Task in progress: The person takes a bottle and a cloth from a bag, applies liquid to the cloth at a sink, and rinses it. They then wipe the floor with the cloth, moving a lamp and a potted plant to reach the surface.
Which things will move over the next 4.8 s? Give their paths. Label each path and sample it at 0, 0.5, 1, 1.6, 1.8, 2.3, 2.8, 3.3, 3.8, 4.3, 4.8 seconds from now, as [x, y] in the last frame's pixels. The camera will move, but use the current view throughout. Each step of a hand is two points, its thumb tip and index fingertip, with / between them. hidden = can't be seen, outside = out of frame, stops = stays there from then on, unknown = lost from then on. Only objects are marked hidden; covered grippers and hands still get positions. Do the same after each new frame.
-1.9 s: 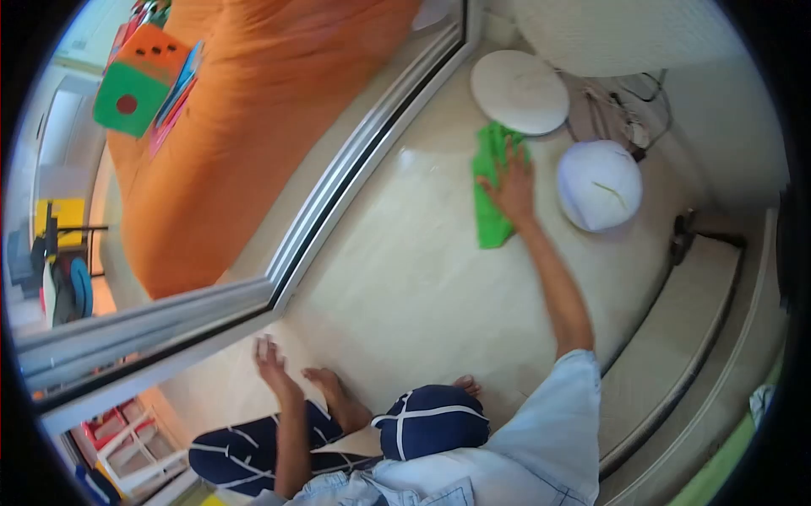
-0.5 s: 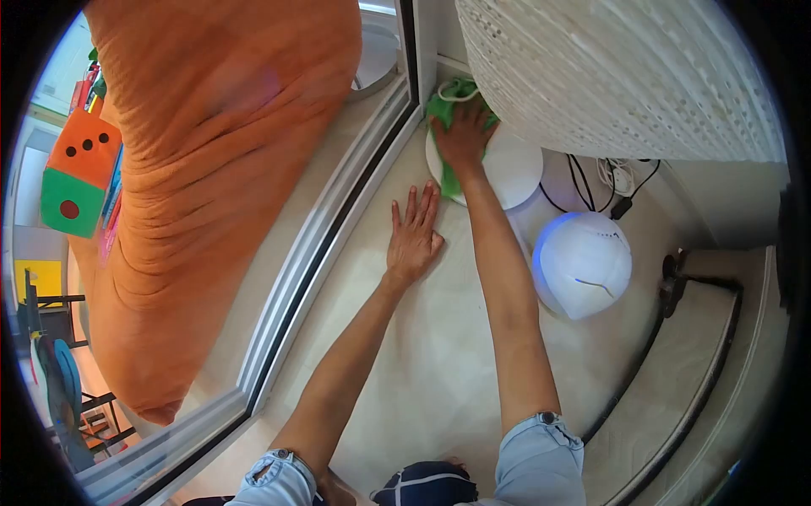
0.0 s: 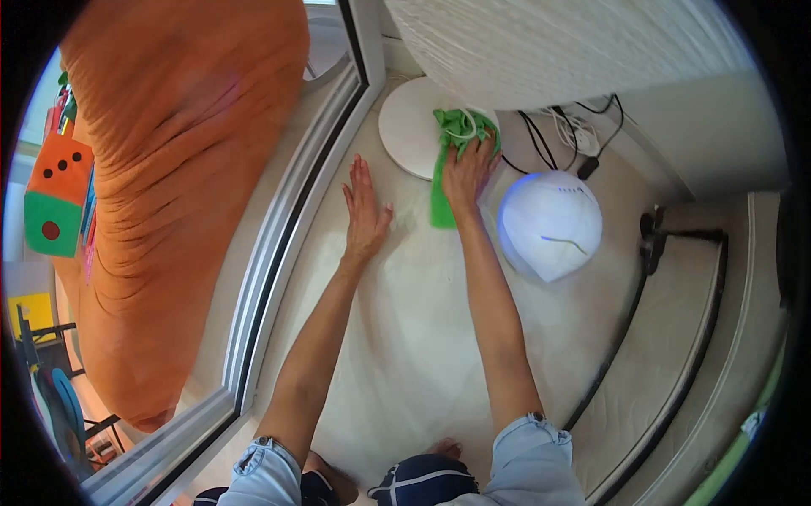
green cloth: [456, 149] [511, 349] [521, 345] [619, 171] [574, 135] [617, 258] [623, 260] [559, 338] [485, 423] [386, 419] [384, 435]
tangle of white extension cord and black cables: [577, 134] [577, 134] [577, 134] [577, 134] [557, 129] [519, 114] [519, 114] [519, 114] hidden hidden hidden
left hand: [393, 204]/[363, 160] [333, 264]/[301, 213] [457, 273]/[424, 200] [455, 288]/[423, 205] [454, 289]/[423, 205] [453, 289]/[424, 203] [452, 292]/[422, 214] [292, 452]/[253, 423] [310, 433]/[251, 406] [306, 431]/[251, 404] [284, 468]/[240, 438]
right hand: [454, 154]/[472, 138] [469, 357]/[500, 334] [490, 366]/[513, 341] [596, 171]/[609, 155] [553, 153]/[560, 133] [595, 273]/[616, 261] [603, 274]/[621, 259] [533, 328]/[567, 319] [461, 414]/[492, 407] [380, 439]/[395, 421] [358, 439]/[380, 436]

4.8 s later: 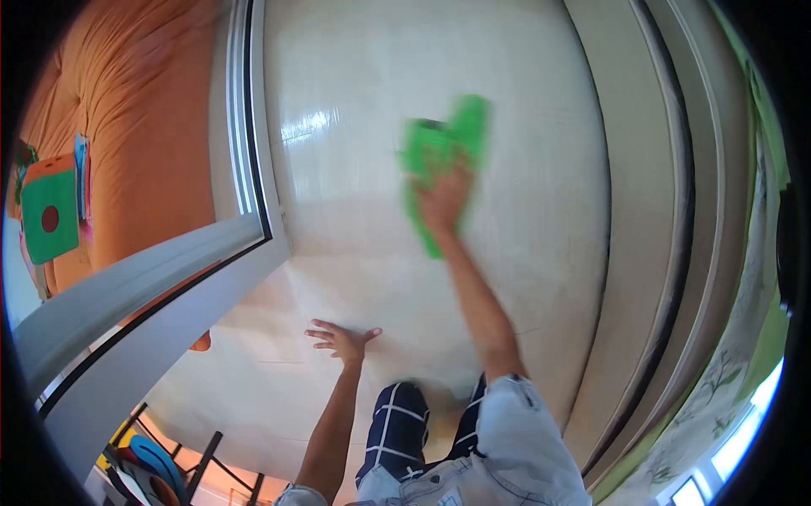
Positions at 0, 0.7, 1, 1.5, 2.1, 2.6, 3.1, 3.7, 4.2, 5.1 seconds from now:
green cloth: [444, 154] [554, 349] [521, 233] [548, 325] [498, 353] [458, 364] [549, 437] [464, 428] [398, 451] [410, 499]
left hand: [381, 333]/[311, 322] [367, 364]/[313, 330] [367, 364]/[314, 332] [333, 404]/[316, 401] [335, 406]/[318, 401] [334, 403]/[317, 399] [369, 465]/[358, 468] [374, 465]/[362, 466] [373, 463]/[362, 465] outside
right hand: [423, 186]/[441, 158] [538, 347]/[565, 330] [496, 222]/[532, 195] [530, 336]/[536, 323] [487, 364]/[493, 352] [458, 379]/[459, 364] [556, 421]/[569, 420] [463, 440]/[465, 433] [404, 457]/[403, 449] [411, 500]/[403, 498]

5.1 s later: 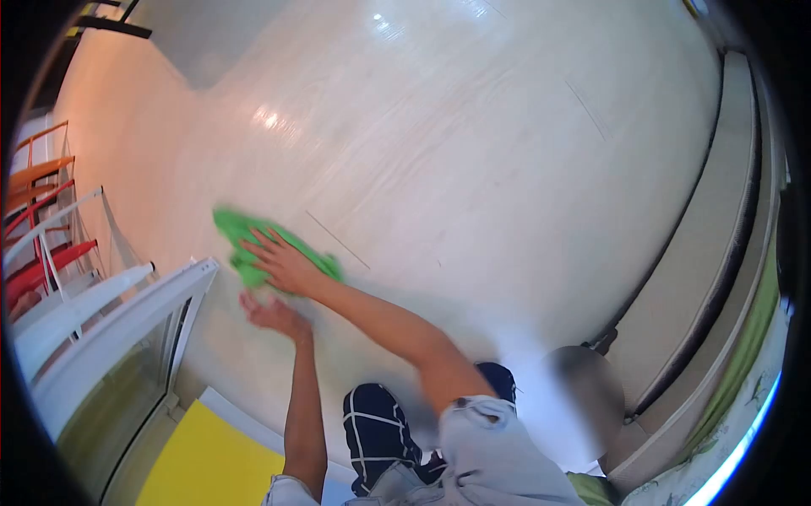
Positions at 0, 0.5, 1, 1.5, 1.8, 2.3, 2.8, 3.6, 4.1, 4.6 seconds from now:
green cloth: [262, 248] [477, 230] [606, 231] [319, 343] [558, 266] [327, 382] [202, 371] [357, 378] [372, 438] [430, 418]
left hand: [269, 301]/[245, 298] [262, 384]/[247, 386] [287, 412]/[273, 417] [289, 413]/[277, 415] [293, 429]/[281, 431] [282, 423]/[271, 425] [282, 420]/[272, 419] [301, 436]/[287, 438] [385, 480]/[373, 484] [428, 502]/[419, 501]
right hand: [264, 249]/[256, 230] [463, 240]/[482, 226] [577, 239]/[593, 231] [336, 362]/[325, 344] [529, 241]/[565, 240] [337, 393]/[323, 379] [223, 387]/[211, 379] [373, 388]/[367, 378] [394, 443]/[385, 438] [425, 423]/[425, 414]

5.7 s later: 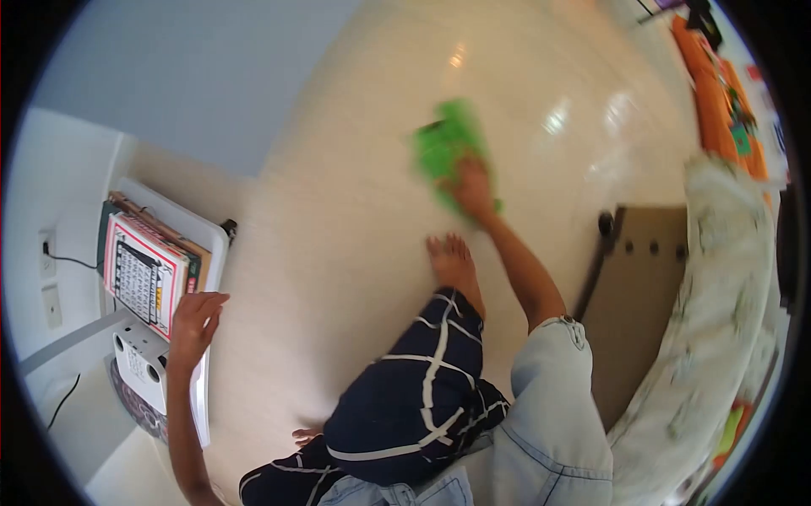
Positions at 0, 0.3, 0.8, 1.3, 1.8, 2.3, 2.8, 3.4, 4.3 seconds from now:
green cloth: [450, 149] [488, 390] [462, 179] [501, 214] [459, 318] [244, 207] [140, 152] [162, 172] [312, 208]
left hand: [220, 311]/[225, 298] [232, 358]/[239, 349] [225, 393]/[226, 383] [247, 291]/[222, 273] [250, 290]/[223, 274] [262, 293]/[236, 276] [264, 295]/[237, 280] [266, 298]/[239, 283] [267, 359]/[255, 337]
right hand: [439, 198]/[448, 177] [466, 395]/[492, 381] [450, 196]/[458, 193] [467, 219]/[489, 209] [452, 317]/[468, 295] [253, 211]/[227, 197] [136, 175]/[130, 155] [157, 194]/[146, 183] [312, 226]/[302, 203]

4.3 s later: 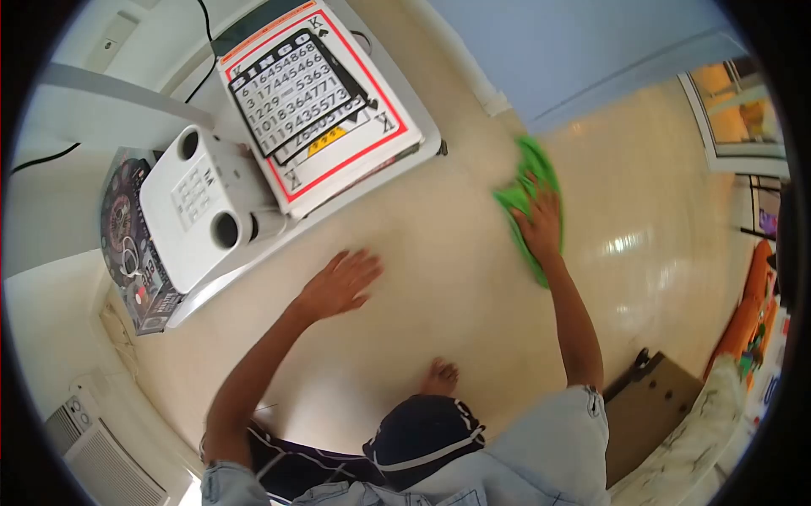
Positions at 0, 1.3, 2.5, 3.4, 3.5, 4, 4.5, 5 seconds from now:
green cloth: [530, 196] [449, 248] [292, 267] [384, 482] [403, 471] [307, 423] [243, 406] [153, 303]
left hand: [364, 297]/[376, 267] [242, 369]/[247, 328] [179, 414]/[159, 391] [157, 386]/[157, 374] [153, 394]/[152, 382] [150, 399]/[150, 389] [151, 399]/[139, 384] [134, 338]/[115, 334]
right hand: [515, 210]/[522, 184] [422, 257]/[444, 249] [261, 258]/[282, 241] [390, 477]/[404, 485] [401, 461]/[415, 468] [299, 427]/[303, 422] [231, 395]/[244, 396] [153, 310]/[145, 291]

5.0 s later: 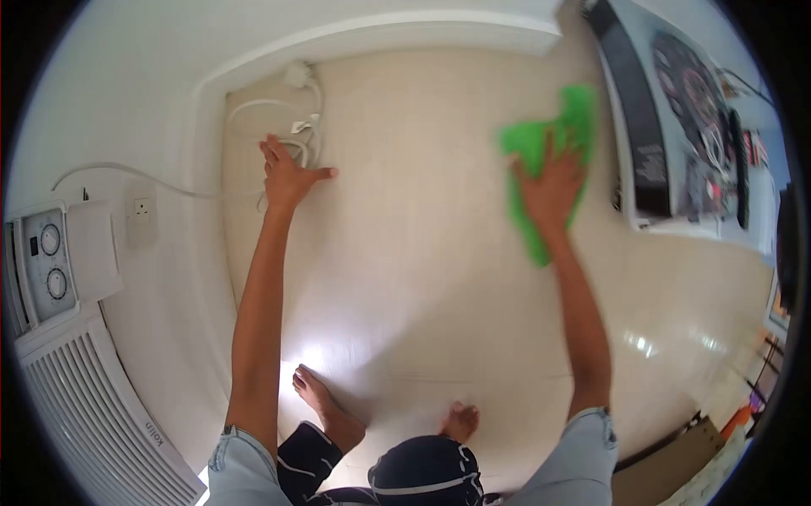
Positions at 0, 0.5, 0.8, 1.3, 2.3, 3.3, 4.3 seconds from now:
green cloth: [549, 158] [318, 98] [244, 123] [469, 333] [541, 237] [363, 302] [440, 340]
white air conditioner power cord: [291, 137] [158, 178] [122, 229] [236, 124] [258, 183] [258, 183] hidden
left hand: [329, 171]/[270, 136] [165, 164]/[171, 157] [104, 211]/[107, 202] [269, 140]/[260, 136] [307, 364]/[283, 359] [318, 366]/[294, 358] [303, 441]/[289, 434]
right hand: [513, 162]/[547, 129] [284, 101]/[312, 65] [221, 149]/[224, 121] [465, 370]/[464, 349] [512, 272]/[525, 245] [343, 323]/[347, 301] [407, 330]/[436, 319]

